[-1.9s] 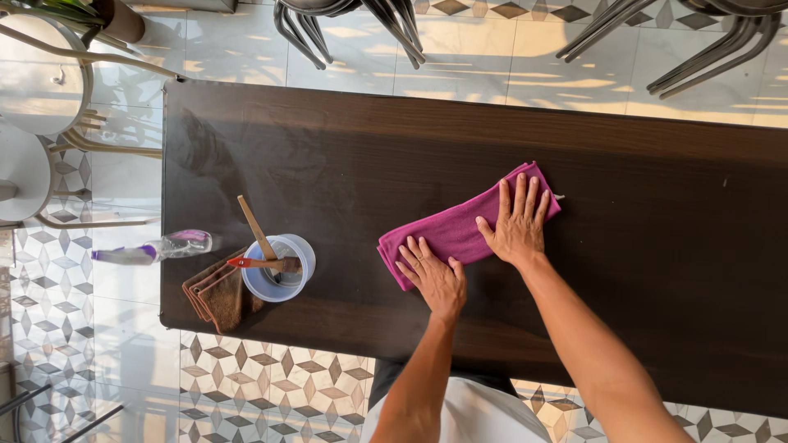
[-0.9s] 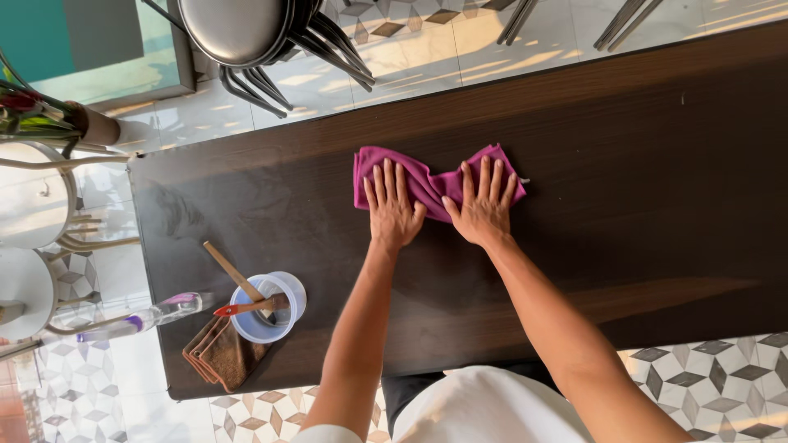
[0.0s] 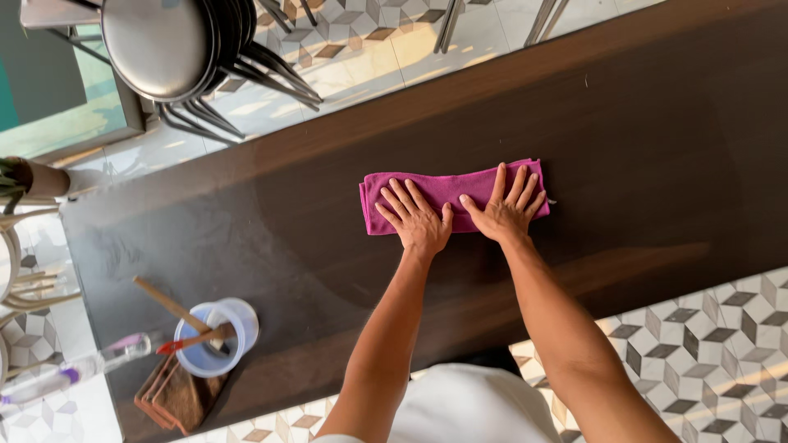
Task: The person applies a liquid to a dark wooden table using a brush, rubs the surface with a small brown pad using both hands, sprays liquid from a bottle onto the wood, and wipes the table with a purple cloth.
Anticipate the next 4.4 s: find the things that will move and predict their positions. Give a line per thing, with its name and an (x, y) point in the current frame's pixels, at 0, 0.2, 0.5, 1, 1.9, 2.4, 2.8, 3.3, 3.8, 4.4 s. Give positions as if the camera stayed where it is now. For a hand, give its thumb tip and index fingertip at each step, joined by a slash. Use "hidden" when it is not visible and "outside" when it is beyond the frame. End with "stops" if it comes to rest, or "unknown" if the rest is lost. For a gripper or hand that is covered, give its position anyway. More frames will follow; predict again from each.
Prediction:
purple cloth: (454, 201) (468, 155) (476, 119) (477, 198) (505, 116) (443, 169) (395, 261) (363, 186) (349, 171) (365, 274)
left hand: (449, 206)/(406, 182) (465, 163)/(417, 141) (475, 130)/(433, 102) (478, 216)/(441, 180) (505, 134)/(455, 105) (448, 192)/(404, 159) (403, 284)/(350, 243) (363, 215)/(333, 155) (360, 190)/(322, 150) (355, 282)/(329, 253)
right hand: (461, 200)/(506, 163) (474, 151)/(516, 113) (481, 117)/(521, 77) (480, 203)/(508, 160) (509, 110)/(573, 66) (444, 171)/(483, 115) (397, 264)/(431, 218) (359, 198)/(395, 145) (347, 187)/(357, 135) (360, 286)/(374, 244)

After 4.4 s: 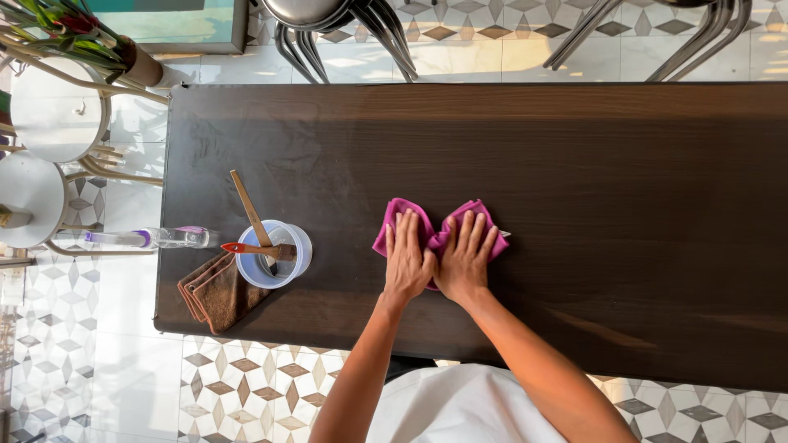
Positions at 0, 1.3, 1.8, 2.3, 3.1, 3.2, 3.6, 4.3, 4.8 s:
purple cloth: (440, 242) (490, 245) (472, 181) (563, 125) (521, 252) (488, 248) (443, 167) (458, 184) (474, 260)
left hand: (429, 247)/(412, 212) (489, 252)/(464, 215) (469, 185)/(438, 154) (574, 136)/(529, 104) (501, 268)/(485, 234) (470, 257)/(451, 228) (435, 168)/(427, 138) (453, 190)/(442, 161) (466, 270)/(454, 231)
right hand: (429, 254)/(456, 217) (486, 256)/(519, 228) (466, 186)/(488, 152) (559, 131)/(586, 89) (515, 253)/(556, 224) (481, 259)/(515, 225) (434, 183)/(454, 156) (450, 200)/(467, 169) (467, 284)/(496, 230)

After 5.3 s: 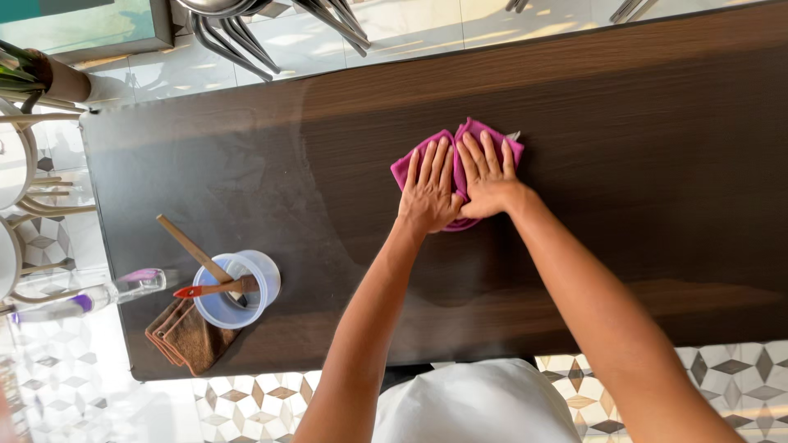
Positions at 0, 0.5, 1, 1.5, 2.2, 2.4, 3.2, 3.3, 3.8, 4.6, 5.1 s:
purple cloth: (457, 172) (515, 115) (483, 245) (405, 198) (466, 160) (467, 224) (437, 159) (453, 134) (581, 104) (467, 255) (390, 175)
left hand: (457, 192)/(449, 147) (511, 130)/(498, 82) (468, 262)/(461, 223) (388, 193)/(357, 164) (458, 163)/(431, 132) (460, 227)/(437, 194) (431, 162)/(389, 143) (446, 139)/(402, 119) (595, 152)/(551, 107) (439, 257)/(411, 228) (369, 170)/(330, 148)
right hand: (455, 208)/(464, 142) (511, 154)/(532, 85) (467, 268)/(510, 217) (392, 207)/(448, 158) (460, 175)/(491, 127) (457, 233)/(495, 194) (430, 171)/(453, 113) (444, 148)/(460, 90) (571, 112)/(605, 44) (459, 269)/(498, 218) (381, 213)/(391, 142)

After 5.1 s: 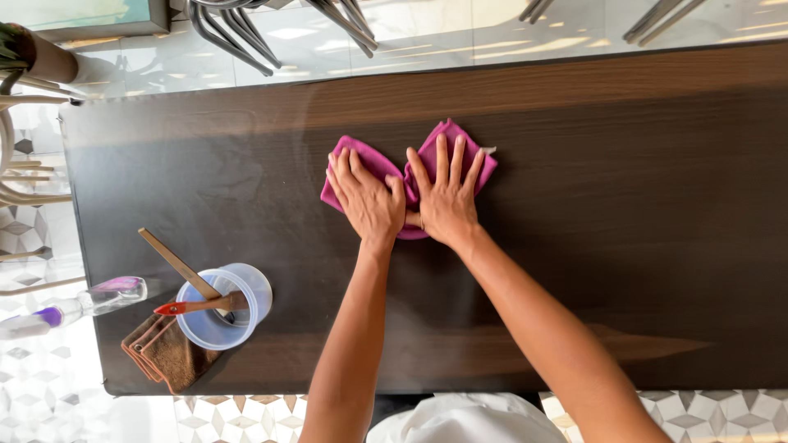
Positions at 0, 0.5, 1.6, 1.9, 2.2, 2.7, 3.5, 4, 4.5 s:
purple cloth: (409, 182) (442, 137) (455, 168) (548, 114) (603, 141) (505, 275) (426, 132) (397, 202) (474, 277)
left hand: (388, 175)/(349, 149) (433, 131)/(401, 90) (452, 171)/(420, 130) (543, 116)/(520, 71) (593, 146)/(586, 98) (491, 284)/(494, 246) (414, 136)/(427, 94) (394, 212)/(374, 173) (472, 282)/(449, 241)
right hand: (395, 221)/(413, 148) (423, 170)/(476, 108) (442, 203)/(466, 136) (531, 163)/(570, 76) (576, 174)/(638, 112) (481, 292)/(519, 247) (382, 161)/(444, 110) (391, 236)/(402, 176) (456, 320)/(488, 249)

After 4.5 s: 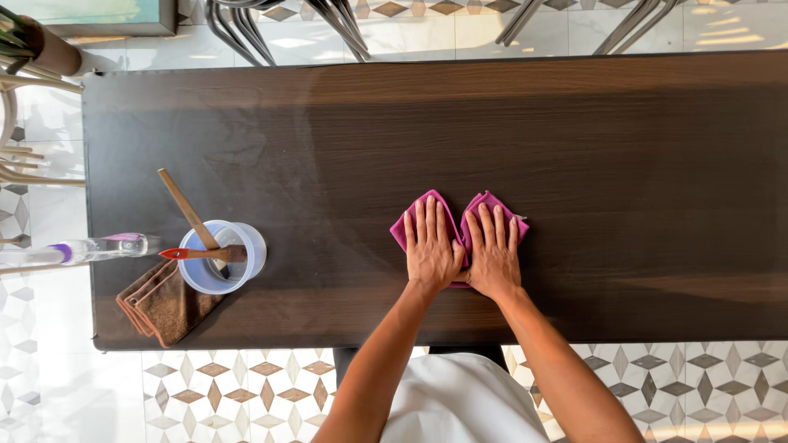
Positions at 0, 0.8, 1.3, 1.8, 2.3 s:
purple cloth: (459, 236) (567, 97) (540, 202) (414, 159) (616, 60)
left hand: (457, 240)/(437, 204) (560, 102)/(557, 60) (531, 209)/(538, 173) (412, 171)/(395, 137) (610, 70)/(600, 13)
right hand: (443, 278)/(471, 212) (539, 133)/(584, 71) (520, 219)/(559, 185) (407, 181)/(415, 132) (595, 95)/(635, 32)

